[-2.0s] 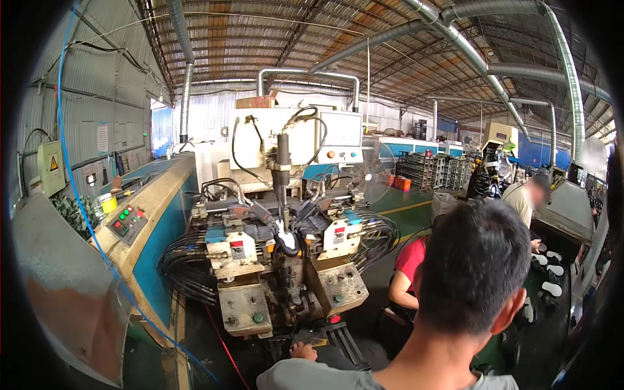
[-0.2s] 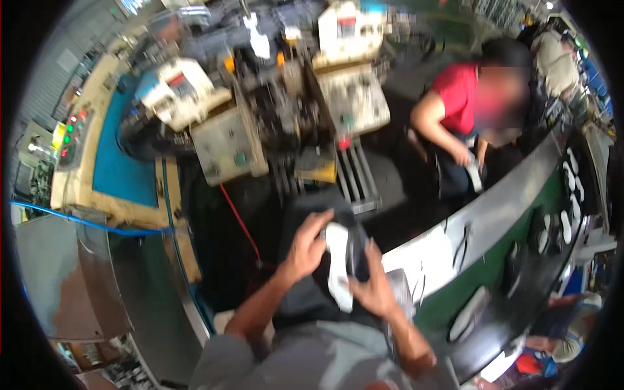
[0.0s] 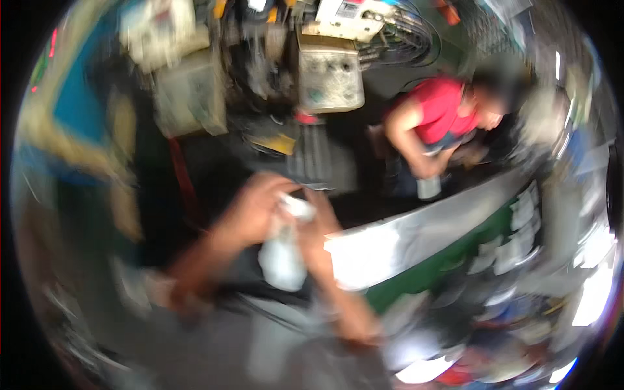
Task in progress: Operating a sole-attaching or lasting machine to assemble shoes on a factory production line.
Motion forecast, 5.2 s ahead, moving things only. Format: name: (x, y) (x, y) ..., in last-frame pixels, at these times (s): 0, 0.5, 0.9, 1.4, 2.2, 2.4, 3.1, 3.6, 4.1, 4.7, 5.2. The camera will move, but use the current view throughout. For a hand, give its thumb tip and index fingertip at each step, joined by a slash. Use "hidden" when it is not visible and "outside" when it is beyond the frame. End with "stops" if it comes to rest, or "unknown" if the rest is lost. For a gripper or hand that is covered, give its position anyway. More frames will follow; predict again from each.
black shoe with white insole: (286, 244) (290, 240) (289, 242) (293, 241) (298, 228) (296, 225) (287, 223) (290, 226) (288, 229) (291, 229) (332, 220)
left hand: (285, 207)/(293, 182) (287, 203)/(292, 184) (287, 205)/(289, 188) (285, 213)/(293, 188) (295, 185)/(298, 179) (292, 184)/(297, 180) (279, 178)/(287, 173) (289, 190)/(298, 175) (294, 177)/(288, 187) (296, 174)/(287, 189) (221, 107)/(229, 105)
right hand: (297, 218)/(316, 190) (297, 219)/(309, 193) (295, 221)/(305, 198) (314, 222)/(311, 203) (284, 279)/(281, 248) (286, 275)/(282, 247) (278, 273)/(277, 246) (277, 274)/(276, 249) (279, 279)/(278, 251) (287, 279)/(281, 252) (311, 271)/(318, 242)

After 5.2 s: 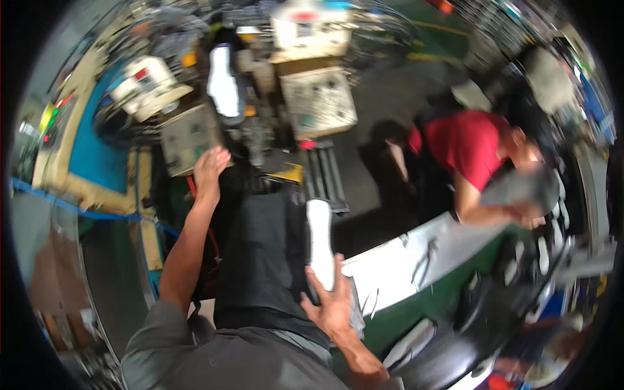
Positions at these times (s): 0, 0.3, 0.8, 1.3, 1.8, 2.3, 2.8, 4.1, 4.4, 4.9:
black shoe with white insole: (320, 246) (303, 192) (162, 68) (164, 75) (168, 59) (178, 53) hidden hidden hidden hidden
black shoe with white insole: (224, 82) (211, 87) (151, 143) (160, 215) (180, 203) (189, 176) (199, 180) (100, 250) stops
black shoe with white insole: (410, 344) (410, 344) (410, 344) (410, 344) (410, 344) (410, 344) (410, 344) (410, 344) (392, 350) (393, 307)
left hand: (208, 150)/(217, 147) (196, 86)/(213, 89) (140, 153)/(173, 141) (147, 221)/(180, 212) (170, 213)/(198, 205) (181, 189)/(203, 182) (195, 187)/(204, 173) (163, 221)/(165, 211) (227, 216)/(230, 204) (353, 290)/(359, 262)
right hand: (304, 297)/(305, 269) (309, 261)/(307, 226) (227, 142)/(206, 101) (215, 123)/(201, 91) (209, 98)/(200, 69) (201, 70)/(196, 49) (227, 175)/(233, 164) (406, 296)/(414, 290) (382, 352)/(403, 358) (374, 315)/(389, 305)

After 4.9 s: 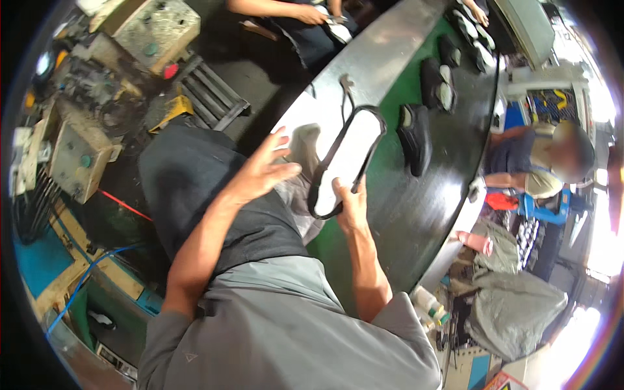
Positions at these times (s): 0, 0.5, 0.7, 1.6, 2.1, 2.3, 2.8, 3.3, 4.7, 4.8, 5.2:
black shoe with white insole: (348, 162) (192, 169) (198, 193) (183, 198) (189, 195) (192, 195) (191, 196) (149, 180) (190, 160) (191, 160) (198, 169)
left hand: (291, 162)/(284, 131) (180, 179)/(181, 166) (181, 213)/(185, 195) (164, 153)/(162, 140) (170, 156)/(169, 135) (174, 159)/(168, 137) (169, 170)/(161, 146) (126, 224)/(100, 156) (187, 188)/(185, 165) (176, 162)/(161, 146) (162, 138)/(164, 127)
right hand: (334, 181)/(347, 165) (218, 163)/(225, 159) (224, 173)/(234, 191) (177, 143)/(178, 132) (184, 163)/(192, 126) (183, 166)/(191, 130) (193, 198)/(197, 147) (206, 189)/(194, 133) (231, 212)/(199, 190) (234, 211)/(202, 192) (240, 212)/(205, 203)

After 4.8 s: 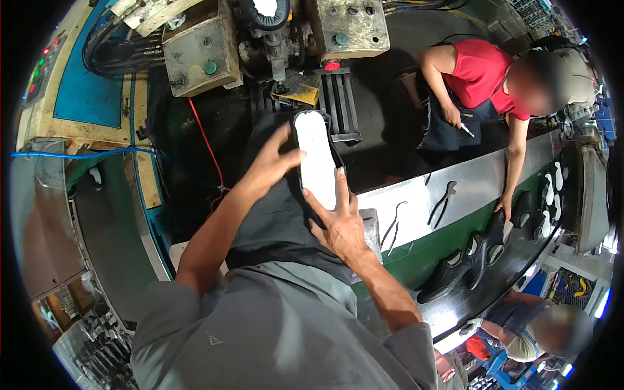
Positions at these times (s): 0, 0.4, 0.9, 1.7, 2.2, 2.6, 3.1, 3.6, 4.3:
black shoe with white insole: (265, 8) (265, 8) (265, 8) outside (180, 110) (200, 121) (219, 95) (227, 82) (222, 45)
black shoe with white insole: (318, 162) (317, 172) (316, 169) outside outside outside outside outside outside
left hand: (302, 151)/(294, 125) (303, 121)/(310, 113) (296, 135)/(312, 130) (207, 17)/(231, 16) (169, 133)/(211, 125) (188, 143)/(228, 135) (206, 119)/(243, 119) (215, 111)/(246, 113) (215, 75)/(243, 78)
right hand: (316, 225)/(306, 193) (318, 228)/(303, 203) (330, 233)/(311, 205) (293, 55)/(280, 10) (256, 28)/outside (257, 32)/outside (258, 30)/outside outside outside

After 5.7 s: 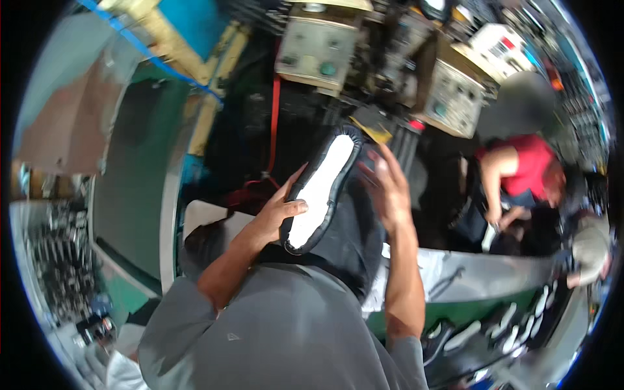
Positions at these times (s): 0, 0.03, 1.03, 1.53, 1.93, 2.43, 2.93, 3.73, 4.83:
black shoe with white insole: (321, 190) (306, 186) hidden hidden (166, 92) stops
black shoe with white insole: hidden hidden (390, 343) (390, 341) (408, 253) (369, 224) (375, 228) (372, 227) (364, 205)
left hand: (305, 206)/(308, 168) (293, 201)/(295, 169) (330, 150)/(335, 145) (395, 217)/(397, 212) (433, 197)/(434, 202) (381, 194)/(388, 170) (398, 192)/(409, 179) (392, 195)/(398, 178) (361, 235)/(384, 168)
right hand: (379, 160)/(378, 144) (383, 164)/(380, 150) (387, 350)/(391, 358) (374, 343)/(377, 341) (393, 278)/(403, 268) (382, 224)/(394, 213) (409, 206)/(417, 193) (386, 208)/(405, 192) (355, 231)/(390, 208)

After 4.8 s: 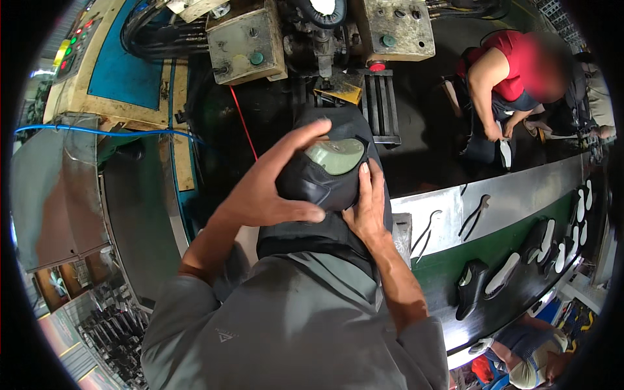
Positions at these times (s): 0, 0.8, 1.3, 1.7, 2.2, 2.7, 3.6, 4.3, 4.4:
black shoe with white insole: (323, 9) (323, 9) (323, 9) (323, 9) (323, 9) (323, 9) outside (215, 102) (216, 102)
black shoe with white insole: (327, 171) (339, 153) (344, 186) (351, 165) (359, 157) (356, 161) (405, 89) outside outside
left hand: (317, 207)/(320, 125) (335, 170)/(334, 103) (341, 138)/(351, 120) (336, 174)/(342, 156) (346, 126)/(340, 102) (339, 111)/(347, 102) outside (195, 120)/(243, 108) (196, 122)/(245, 110)
right hand: (345, 198)/(361, 162) (343, 198)/(375, 153) (337, 214)/(367, 178) (350, 188)/(373, 163) (352, 218)/(343, 186) (357, 224)/(342, 194) (389, 165)/(386, 123) (308, 22)/outside (308, 22)/outside

